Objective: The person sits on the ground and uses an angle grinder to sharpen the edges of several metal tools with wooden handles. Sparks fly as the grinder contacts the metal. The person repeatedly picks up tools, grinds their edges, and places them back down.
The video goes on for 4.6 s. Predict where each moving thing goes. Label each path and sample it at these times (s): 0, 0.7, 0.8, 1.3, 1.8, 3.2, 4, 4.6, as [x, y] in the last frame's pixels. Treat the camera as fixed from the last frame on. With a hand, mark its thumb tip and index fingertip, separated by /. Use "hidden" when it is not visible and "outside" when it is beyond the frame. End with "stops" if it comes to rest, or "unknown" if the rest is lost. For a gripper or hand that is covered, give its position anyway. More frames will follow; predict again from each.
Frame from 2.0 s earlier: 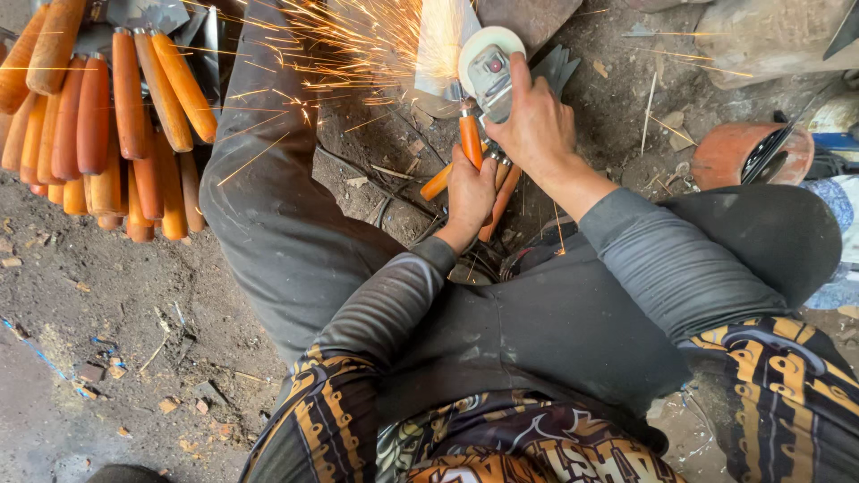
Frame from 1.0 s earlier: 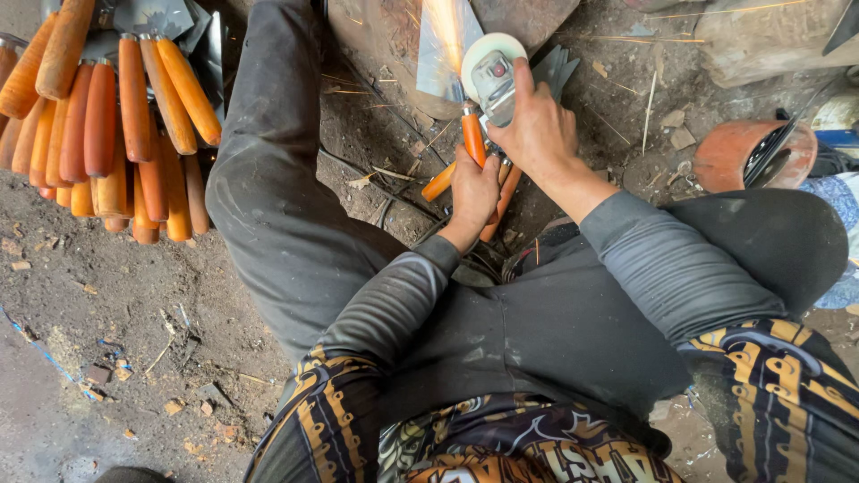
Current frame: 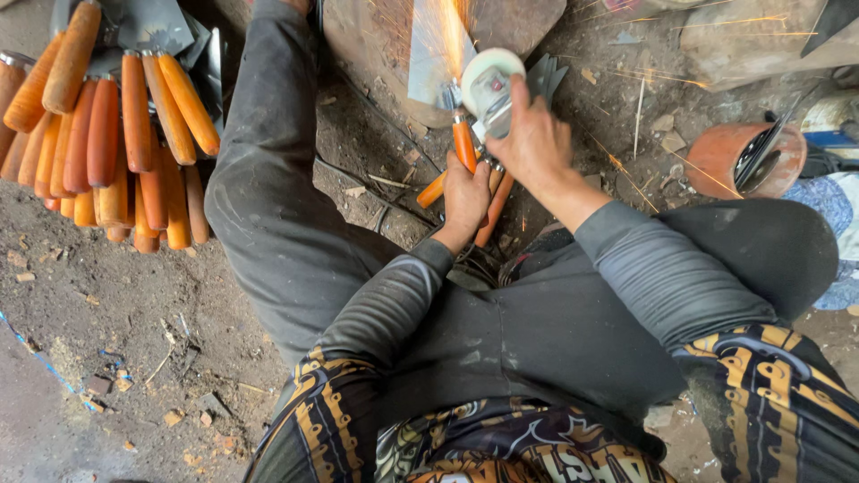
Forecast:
angle grinder with white disc: [501, 109] [494, 116] [493, 107] [492, 93] [491, 98] [489, 122] [501, 88] [493, 120]
right hand: [492, 137]/[516, 75] [485, 146]/[510, 79] [484, 135]/[509, 70] [478, 120]/[509, 49] [481, 127]/[512, 55] [482, 150]/[506, 87] [480, 117]/[517, 53] [483, 147]/[512, 81]

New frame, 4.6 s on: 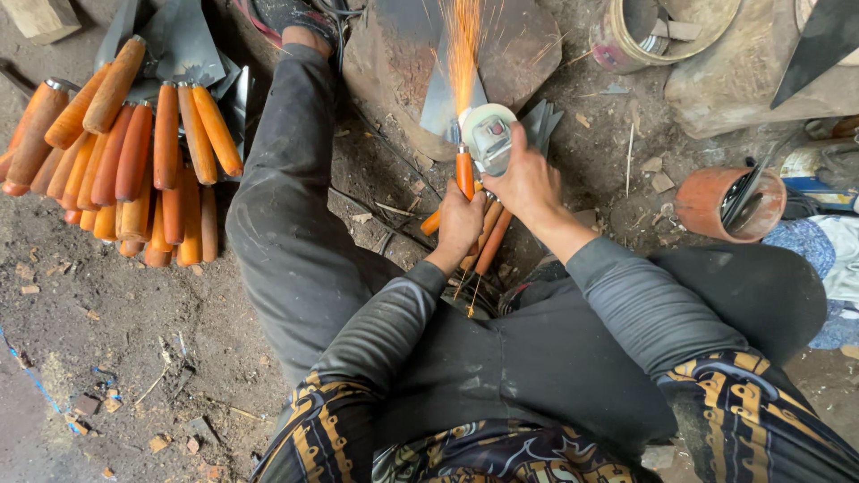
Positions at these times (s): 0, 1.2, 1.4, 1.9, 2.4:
angle grinder with white disc: [497, 156] [505, 141] [535, 132] [565, 116] [527, 128]
trowel with red-orange wooden handle: [463, 156] [461, 152] [455, 149] [368, 98] [399, 98]
left hand: [481, 191]/[465, 189] [476, 189]/[457, 185] [467, 192]/[447, 172] [315, 117]/[324, 94] [358, 33]/[352, 40]
right hand: [487, 179]/[515, 122] [490, 163]/[526, 113] [514, 147]/[553, 107] [534, 120]/[592, 81] [500, 143]/[546, 90]

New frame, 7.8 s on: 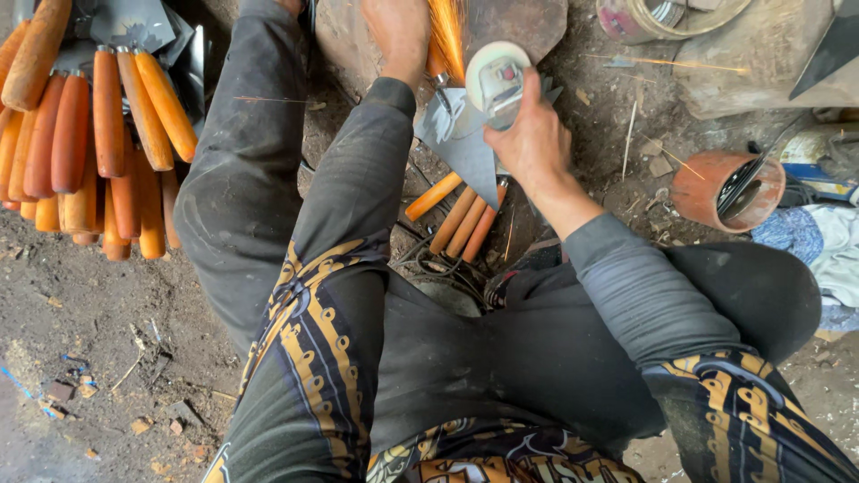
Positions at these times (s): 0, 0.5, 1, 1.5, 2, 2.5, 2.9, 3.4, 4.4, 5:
angle grinder with white disc: [509, 107] [490, 100] [488, 103] [484, 97] [490, 110] [557, 96] [505, 136] [498, 134] [497, 135] [496, 112]
trowel with red-orange wooden handle: hidden [440, 67] [437, 70] [438, 71] [438, 73] [439, 123] [471, 160] stops
right hand: [485, 131]/[526, 69] [466, 124]/[506, 63] [465, 122]/[504, 68] [464, 123]/[502, 58] [473, 132]/[513, 68] [522, 111]/[582, 61] [487, 161]/[529, 102] [477, 156]/[517, 102] [476, 161]/[517, 101] [476, 139]/[517, 72]

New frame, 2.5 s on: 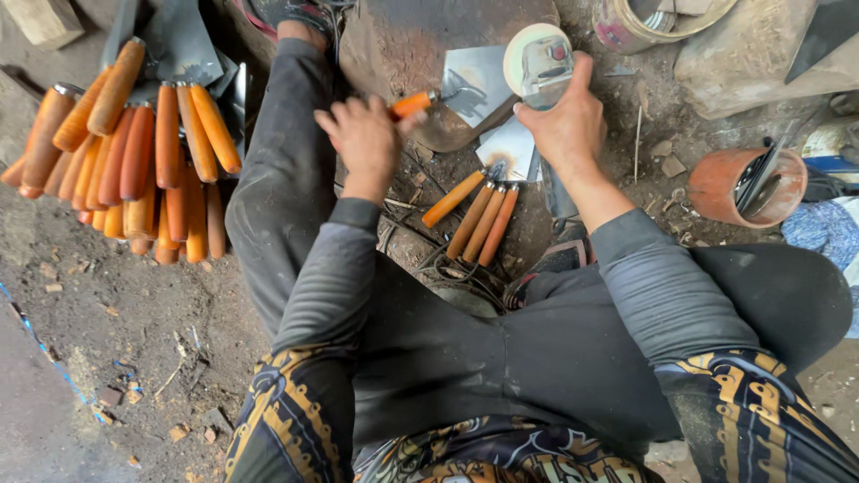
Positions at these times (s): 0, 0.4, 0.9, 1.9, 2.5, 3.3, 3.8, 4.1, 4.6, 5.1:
angle grinder with white disc: [549, 91] [504, 133] [498, 131] [496, 132] [495, 110] [509, 101] [508, 102] [565, 104] [606, 107] [655, 112]
trowel with red-orange wooden handle: [427, 101] [461, 139] [467, 140] [462, 140] [463, 143] [181, 112] [86, 100] [180, 68] stops
trowel with yellow-orange wooden handle: [481, 176] [481, 176] [481, 176] [481, 176] [481, 176] [481, 176] [481, 176] [481, 176] [483, 189] [510, 139]
left hand: [415, 122]/[375, 118] [475, 163]/[456, 157] [484, 165]/[468, 164] [477, 166]/[461, 166] [474, 173]/[455, 167] [299, 114]/[270, 101] [148, 113]/[125, 112] [245, 99]/[205, 73] [483, 206]/[475, 205] [501, 168]/[485, 143]
right hand: [518, 107]/[570, 58] [489, 156]/[525, 100] [479, 152]/[514, 101] [479, 156]/[514, 99] [478, 137]/[512, 73] [482, 116]/[530, 65] [485, 116]/[532, 62] [534, 112]/[593, 65] unknown

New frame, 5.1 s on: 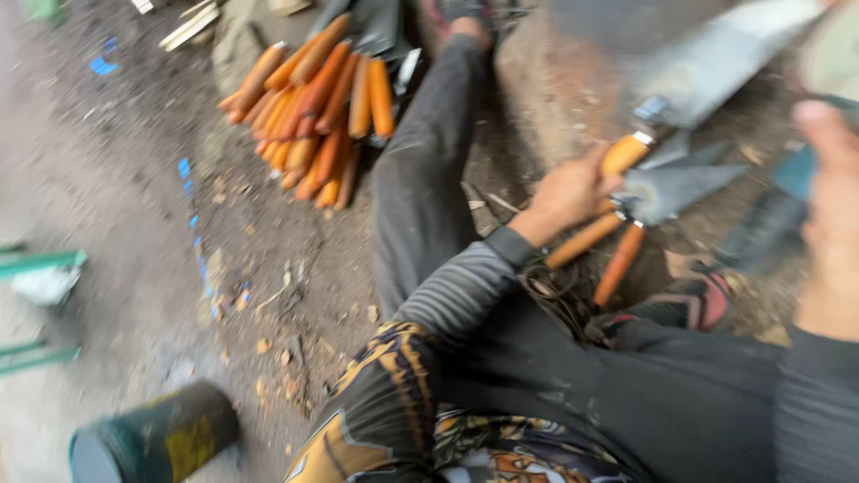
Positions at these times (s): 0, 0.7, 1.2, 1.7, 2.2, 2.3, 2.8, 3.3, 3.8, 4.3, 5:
angle grinder with white disc: [819, 141] [622, 144] [623, 127] [625, 118] [628, 120] [640, 116] [633, 123] [627, 129] [616, 130] stops
trowel with yellow-orange wooden handle: [636, 144] [600, 117] [600, 112] [605, 115] [614, 108] stops
left hand: [615, 179]/[604, 153] [587, 169]/[578, 167] [594, 172]/[586, 166] [594, 176]/[587, 169] [592, 148]/[590, 171] [593, 148]/[588, 173] [589, 142]/[590, 165] stops
right hand: [735, 120]/outside [606, 166]/[653, 113] [602, 155]/[653, 100] [602, 141]/[657, 87] [606, 146]/[662, 91] [608, 144]/[664, 89] [609, 147]/[665, 96] [607, 153]/[661, 100] [590, 143]/[647, 102] stops

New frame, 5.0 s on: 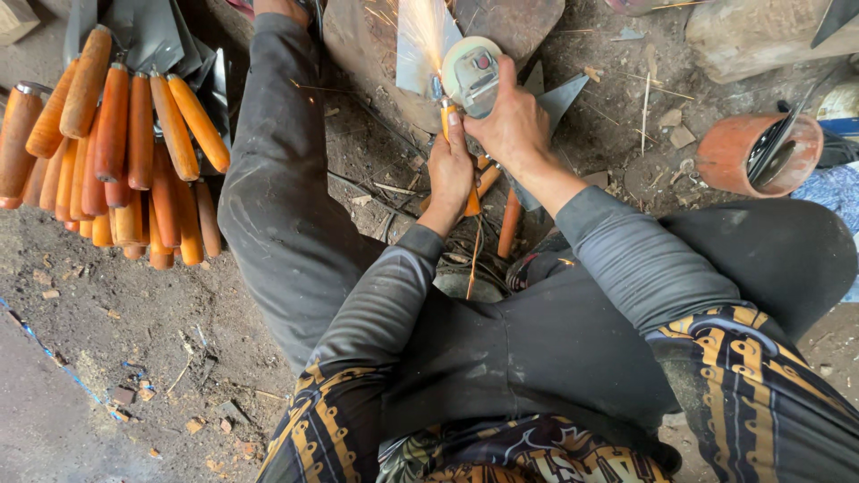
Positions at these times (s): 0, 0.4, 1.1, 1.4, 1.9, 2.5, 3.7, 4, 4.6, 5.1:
angle grinder with white disc: [483, 97] [481, 98] [474, 90] [475, 89] [474, 88] [479, 76] [494, 85] [473, 111] [478, 86] [500, 82]
left hand: [453, 118]/[470, 138] [453, 118]/[468, 140] [452, 115]/[465, 139] [449, 114]/[465, 139] [451, 114]/[463, 142] [451, 113]/[461, 145] [449, 116]/[456, 145] [446, 118]/[456, 149] [452, 124]/[458, 155] [449, 124]/[455, 157]
right hand: [459, 119]/[499, 63] [455, 119]/[497, 64] [452, 114]/[492, 49] [456, 117]/[492, 54] [454, 114]/[490, 46] [461, 106]/[495, 35] [476, 116]/[508, 52] [466, 139]/[492, 73] [467, 108]/[500, 45] [474, 114]/[510, 60]

